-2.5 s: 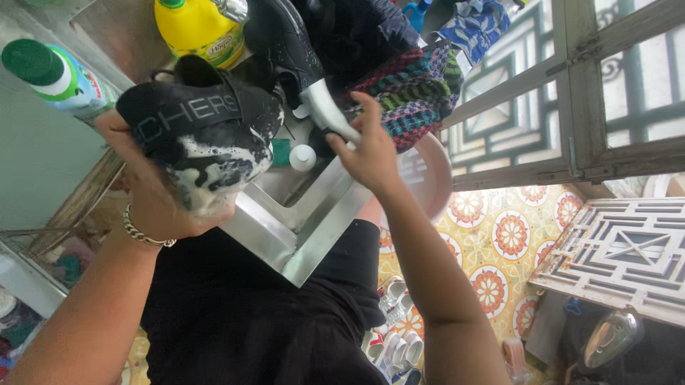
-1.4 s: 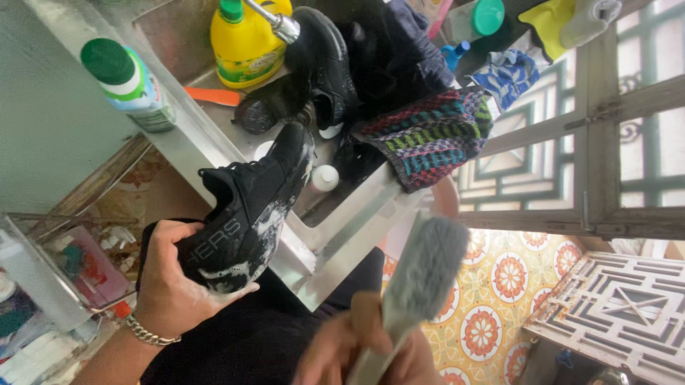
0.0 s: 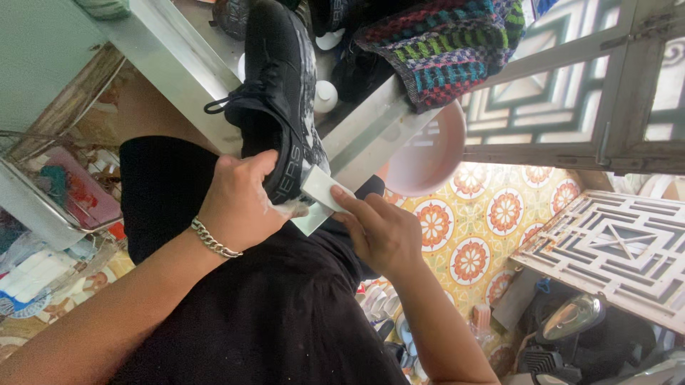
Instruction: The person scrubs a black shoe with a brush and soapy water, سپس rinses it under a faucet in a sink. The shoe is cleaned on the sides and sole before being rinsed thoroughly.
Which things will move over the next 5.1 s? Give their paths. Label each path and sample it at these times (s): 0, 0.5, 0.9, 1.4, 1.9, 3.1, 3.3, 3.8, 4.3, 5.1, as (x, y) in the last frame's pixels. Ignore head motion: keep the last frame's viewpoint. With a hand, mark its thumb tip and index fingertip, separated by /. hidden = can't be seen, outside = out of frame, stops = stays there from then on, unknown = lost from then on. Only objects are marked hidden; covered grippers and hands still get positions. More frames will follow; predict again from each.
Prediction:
black Skechers sneaker: (278, 105) (280, 103) (276, 116) (269, 148) (260, 179) (241, 189) (230, 193) (234, 182) (245, 177) (235, 172)
white rectangular scrub brush: (326, 190) (330, 180) (330, 169) (304, 195) (349, 133) (319, 118) (317, 131) (330, 128) (298, 178) (335, 90)
left hand: (309, 210)/(278, 182) (310, 209)/(293, 173) (289, 205)/(272, 183) (265, 223)/(258, 198) (243, 241)/(239, 221) (211, 241)/(197, 222) (203, 233)/(193, 217) (209, 222)/(202, 216) (218, 222)/(211, 217) (197, 210)/(191, 205)
right hand: (345, 208)/(343, 182) (351, 202)/(345, 180) (339, 192)/(336, 176) (328, 204)/(320, 184) (351, 168)/(345, 146) (341, 143)/(338, 120) (339, 155)/(335, 131) (335, 165)/(333, 140) (333, 185)/(326, 160) (342, 128)/(340, 104)

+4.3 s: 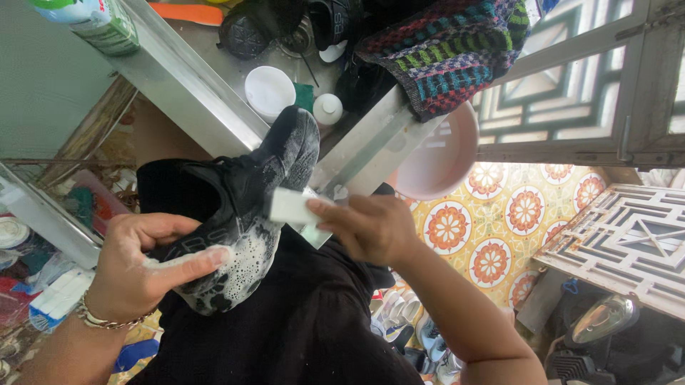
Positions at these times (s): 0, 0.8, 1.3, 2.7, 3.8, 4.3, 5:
black Skechers sneaker: (244, 209) (235, 202) (225, 206) (236, 139) (348, 24) (340, 28) (333, 37)
white rectangular scrub brush: (295, 207) (327, 116) (298, 163) (353, 70) (304, 29) stops
left hand: (220, 257)/(213, 251) (199, 245)/(193, 239) (190, 241)/(187, 234) (227, 218)/(221, 200) outside outside outside
right hand: (332, 210)/(323, 188) (338, 151)/(333, 129) (327, 176)/(322, 154) (356, 107)/(361, 84) outside outside/(351, 1) outside/(332, 0)

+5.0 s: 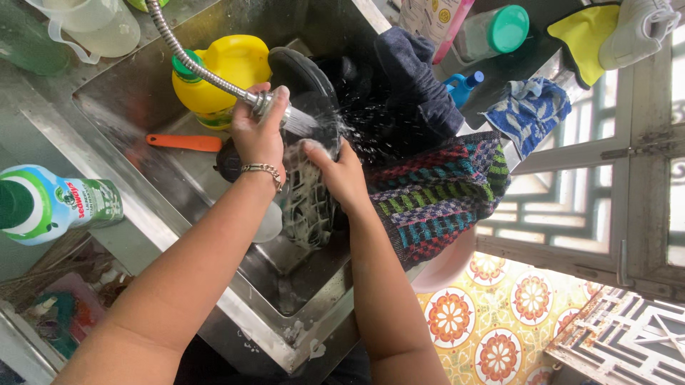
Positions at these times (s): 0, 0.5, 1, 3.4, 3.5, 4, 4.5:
black Skechers sneaker: (316, 176) (329, 130) (347, 120) (344, 143) (339, 147) (213, 205) (174, 243)
chrome flexible faucet sprayer: (268, 106) (267, 111) (266, 113) (250, 77) stops
right hand: (310, 145)/(316, 139) (340, 126)/(341, 114) (371, 121)/(366, 109) (410, 128)/(367, 109) (403, 125)/(358, 110) (315, 177)/(324, 189) (318, 171)/(319, 155)

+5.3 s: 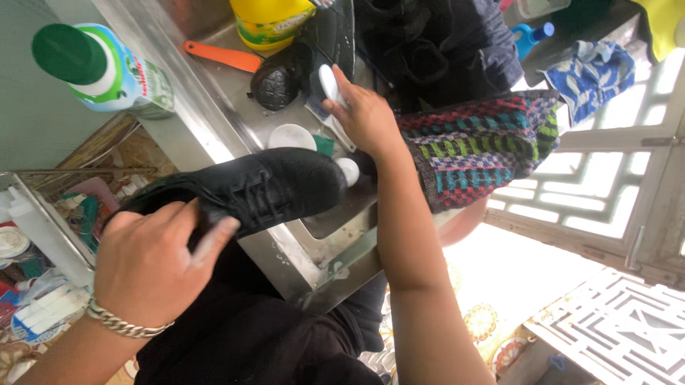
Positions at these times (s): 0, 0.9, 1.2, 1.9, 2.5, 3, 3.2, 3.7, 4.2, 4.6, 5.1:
black Skechers sneaker: (241, 195) (234, 212) (232, 217) (268, 230) (269, 228) (274, 220) (272, 225) (275, 223) (303, 219) (312, 226) (316, 231)
white round-headed brush: (331, 86) (337, 121) (339, 134) (307, 259) (330, 241) (323, 252) (293, 265) (348, 239) (299, 284) (320, 273) (328, 266)
left hand: (235, 232)/(204, 224) (214, 180)/(248, 178) (245, 232)/(259, 222) (315, 287)/(324, 269) (315, 288)/(322, 256) (320, 286)/(322, 258) (328, 289)/(329, 254) (319, 295)/(326, 259) (222, 216)/(329, 216) (201, 224)/(302, 196) (195, 225)/(309, 198)
right hand: (325, 113)/(332, 72) (302, 162)/(295, 147) (352, 175)/(351, 140) (336, 275)/(342, 255) (336, 267)/(345, 250) (330, 276)/(335, 254) (316, 283)/(321, 261) (341, 267)/(352, 247) (325, 297)/(339, 281) (329, 298)/(341, 281) (335, 289)/(348, 273)

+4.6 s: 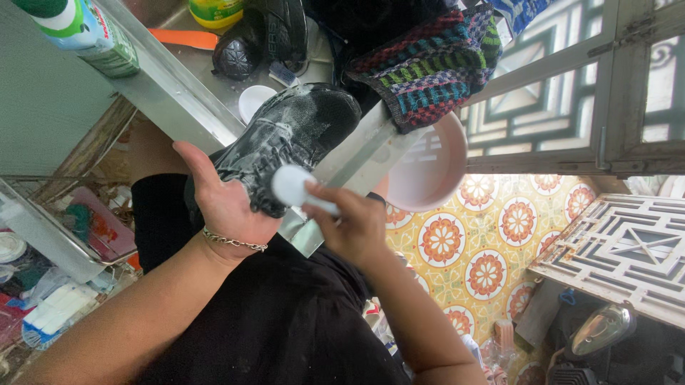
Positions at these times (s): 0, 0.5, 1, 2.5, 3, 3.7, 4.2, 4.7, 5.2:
black Skechers sneaker: (278, 144) (281, 144) (281, 145) (216, 146) (240, 142) (251, 155) (261, 169) (266, 167) (252, 173)
white round-headed brush: (294, 186) (301, 180) (312, 169) (286, 110) (286, 139) (277, 157) (346, 123) (306, 164) (348, 144)
left hand: (175, 141)/(266, 123) (169, 139)/(271, 120) (186, 147)/(275, 127) (197, 204)/(211, 192) (274, 137)/(282, 121) (274, 159)/(287, 148) (274, 176)/(282, 169) (310, 162)/(321, 155) (308, 178)/(315, 162)
right hand: (307, 209)/(313, 189) (312, 203)/(319, 183) (314, 193)/(322, 174) (288, 124)/(295, 108) (309, 162)/(309, 134) (299, 173)/(304, 151) (331, 155)/(340, 138) (325, 179)/(332, 159) (344, 168)/(353, 152)

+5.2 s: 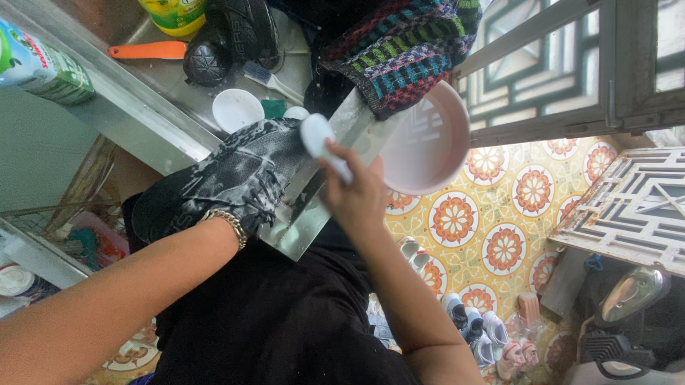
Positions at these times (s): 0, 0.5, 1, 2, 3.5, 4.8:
black Skechers sneaker: (227, 182) (228, 192) (228, 188) (232, 192) (236, 173) (257, 174)
white round-headed brush: (319, 138) (304, 151) (277, 166) (260, 175) (309, 126) (281, 147)
left hand: (285, 179)/(292, 161) (271, 217)/(278, 198) (275, 225)/(281, 203) (284, 236)/(290, 210) (262, 175)/(272, 154) (260, 170)/(267, 162)
right hand: (319, 164)/(326, 146) (304, 177)/(308, 159) (302, 178)/(308, 157) (295, 180)/(299, 159) (301, 158)/(308, 138) (282, 182)/(286, 159)

